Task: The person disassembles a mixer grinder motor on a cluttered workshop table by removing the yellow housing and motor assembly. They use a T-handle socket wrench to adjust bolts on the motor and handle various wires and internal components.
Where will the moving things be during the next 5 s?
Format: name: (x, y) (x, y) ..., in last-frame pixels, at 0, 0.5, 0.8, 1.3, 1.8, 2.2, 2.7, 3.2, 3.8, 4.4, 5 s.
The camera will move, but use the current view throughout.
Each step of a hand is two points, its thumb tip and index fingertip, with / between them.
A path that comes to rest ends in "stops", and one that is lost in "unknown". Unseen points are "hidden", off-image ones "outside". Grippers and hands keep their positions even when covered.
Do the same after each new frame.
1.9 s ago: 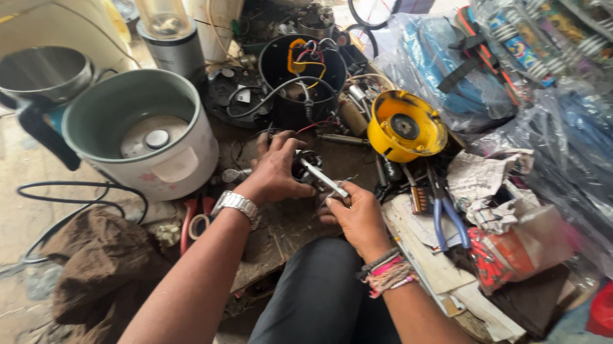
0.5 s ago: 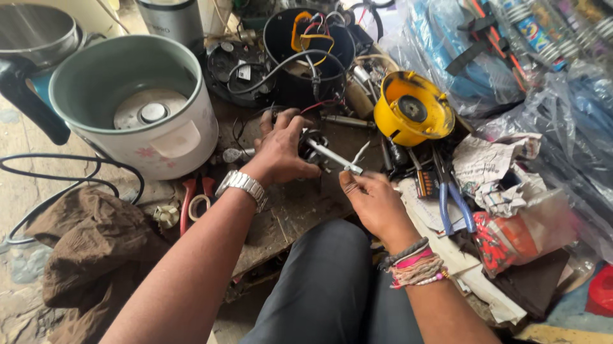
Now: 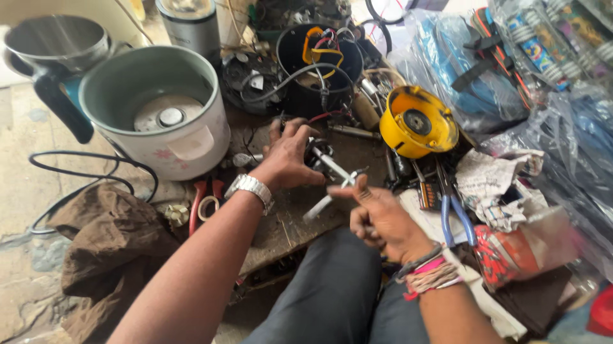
mixer grinder motor: (314, 155) (314, 153) (316, 154) (319, 156) (306, 142) (304, 136) (308, 136) (307, 139) (318, 145) (311, 139) (307, 135)
T-handle socket wrench: (340, 173) (343, 169) (345, 170) (347, 172) (357, 191) (344, 170) (338, 169) (331, 169) (332, 183) (334, 174) (337, 166)
left hand: (320, 183)/(317, 134) (321, 182)/(318, 132) (321, 182)/(317, 132) (323, 182)/(321, 134) (311, 152)/(302, 119) (308, 137)/(300, 116) (314, 150)/(305, 115) (314, 153)/(309, 118) (327, 159)/(317, 118) (321, 152)/(308, 114) (317, 147)/(301, 111)
right hand: (369, 175)/(339, 186) (391, 164)/(350, 170) (388, 172)/(348, 174) (356, 172)/(345, 167) (365, 189)/(357, 183) (340, 166)/(334, 164) (342, 169)/(335, 173) (332, 184)/(326, 171) (323, 192)/(341, 164) (330, 181)/(337, 172) (331, 173)/(353, 132)

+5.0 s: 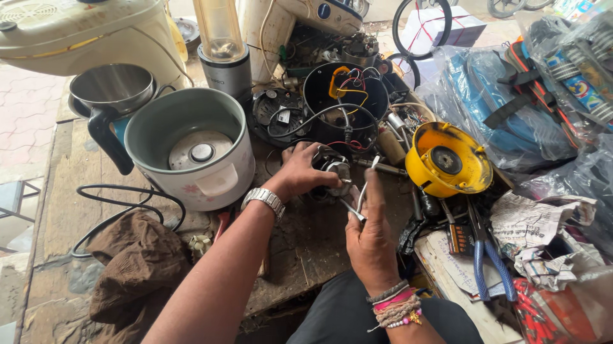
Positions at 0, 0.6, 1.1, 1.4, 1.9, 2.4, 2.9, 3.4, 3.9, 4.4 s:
T-handle socket wrench: (355, 210) (361, 214) (361, 210) (357, 214) (391, 184) (372, 223) (356, 216) (355, 218) (358, 210) (355, 208)
right hand: (350, 215)/(372, 176) (353, 221)/(376, 188) (356, 215)/(371, 193) (351, 217)/(365, 201) (389, 200)/(385, 199) (382, 224)/(374, 228) (368, 214)/(358, 221) (352, 232)/(355, 202) (355, 218)/(371, 206) (362, 214)/(358, 198)

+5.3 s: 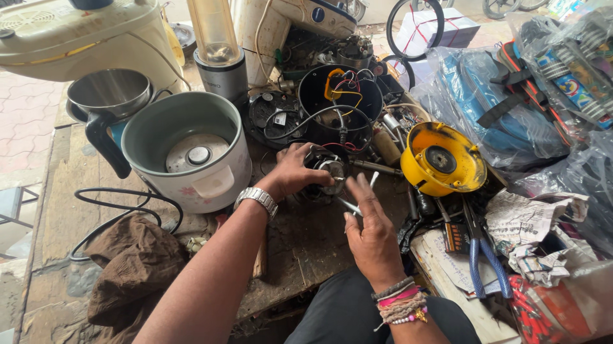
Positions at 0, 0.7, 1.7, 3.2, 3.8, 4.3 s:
right hand: (341, 216)/(351, 184) (350, 209)/(356, 197) (356, 213)/(372, 199) (357, 210)/(365, 204) stops

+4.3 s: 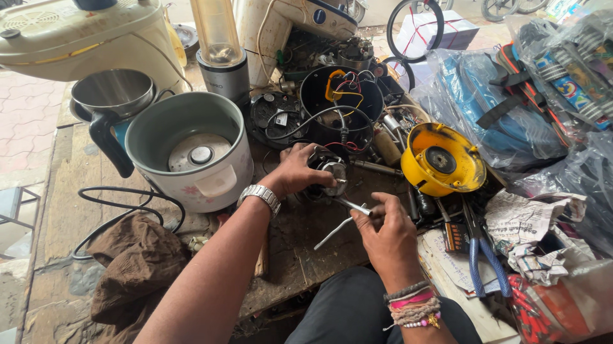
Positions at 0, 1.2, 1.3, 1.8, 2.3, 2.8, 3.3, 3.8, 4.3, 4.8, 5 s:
mixer grinder motor: (325, 175) (326, 175) (324, 175) (324, 174) (325, 174) (326, 175) (326, 174) (324, 174) (327, 176) (329, 182) (334, 187)
T-handle socket wrench: (357, 209) (357, 215) (356, 214) (359, 207) (359, 209) (358, 206) (359, 206) (354, 212) (375, 208) (367, 180) (368, 183)
left hand: (332, 186)/(322, 152) (334, 186)/(323, 151) (332, 186)/(324, 153) (332, 183)/(320, 150) (332, 184)/(322, 150) (333, 185)/(322, 151) (333, 184)/(319, 148) (333, 186)/(320, 150) (334, 186)/(321, 150) (338, 198)/(333, 159) (344, 205)/(340, 164)
right hand: (357, 213)/(371, 202) (366, 207)/(372, 216) (365, 208)/(370, 217) (367, 210)/(372, 214) (369, 209)/(373, 212) (362, 211)/(367, 208) (364, 210)/(369, 203) (363, 210)/(372, 206) (383, 207)/(388, 202) (390, 185)/(393, 183) (391, 185)/(394, 186)

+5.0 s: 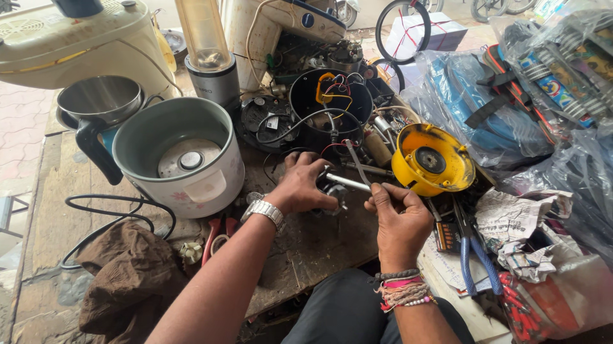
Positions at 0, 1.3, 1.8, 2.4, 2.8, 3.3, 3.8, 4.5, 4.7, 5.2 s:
T-handle socket wrench: (356, 184) (358, 205) (391, 216) hidden hidden hidden hidden hidden hidden hidden
right hand: (378, 186)/(381, 187) (373, 214)/(370, 218) (398, 219)/(402, 217) (356, 207)/(342, 184) (356, 202)/(335, 185) (352, 188)/(337, 176) (351, 196)/(335, 187) (359, 195)/(343, 180) (359, 198)/(342, 179) (353, 190)/(348, 177)

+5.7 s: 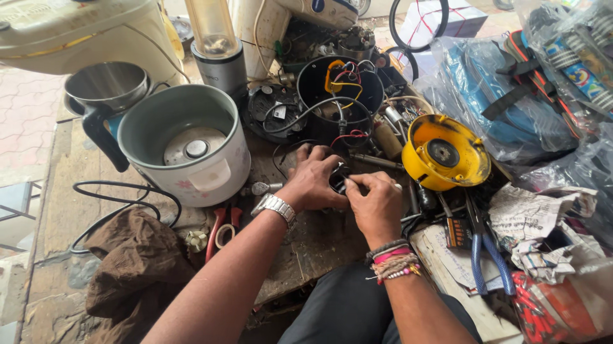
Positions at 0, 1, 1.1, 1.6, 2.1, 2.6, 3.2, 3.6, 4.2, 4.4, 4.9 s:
mixer grinder motor: (335, 182) (326, 174) (324, 172) (325, 167) (325, 166) (325, 166) (326, 169) stops
long thin motor bolt: (349, 179) (372, 195) (373, 195) (376, 199) (380, 202) stops
long thin motor bolt: hidden hidden hidden hidden hidden hidden (343, 191) (350, 197) (369, 199) (379, 194) (377, 216)
left hand: (346, 204)/(341, 162) (331, 187)/(327, 153) (329, 180)/(322, 148) (328, 174)/(316, 141) (329, 173)/(315, 140) (329, 175)/(318, 141) (333, 176)/(315, 140) (341, 182)/(328, 144) (340, 180)/(325, 143) stops
right hand: (349, 181)/(354, 178) (377, 195)/(380, 191) (359, 197)/(362, 195) (336, 194)/(345, 191) (330, 195)/(340, 187) (324, 192)/(336, 188) (345, 191)/(350, 193) (347, 199)/(354, 198) (379, 202)/(383, 202) (391, 200)/(398, 202) (382, 219)/(389, 215)

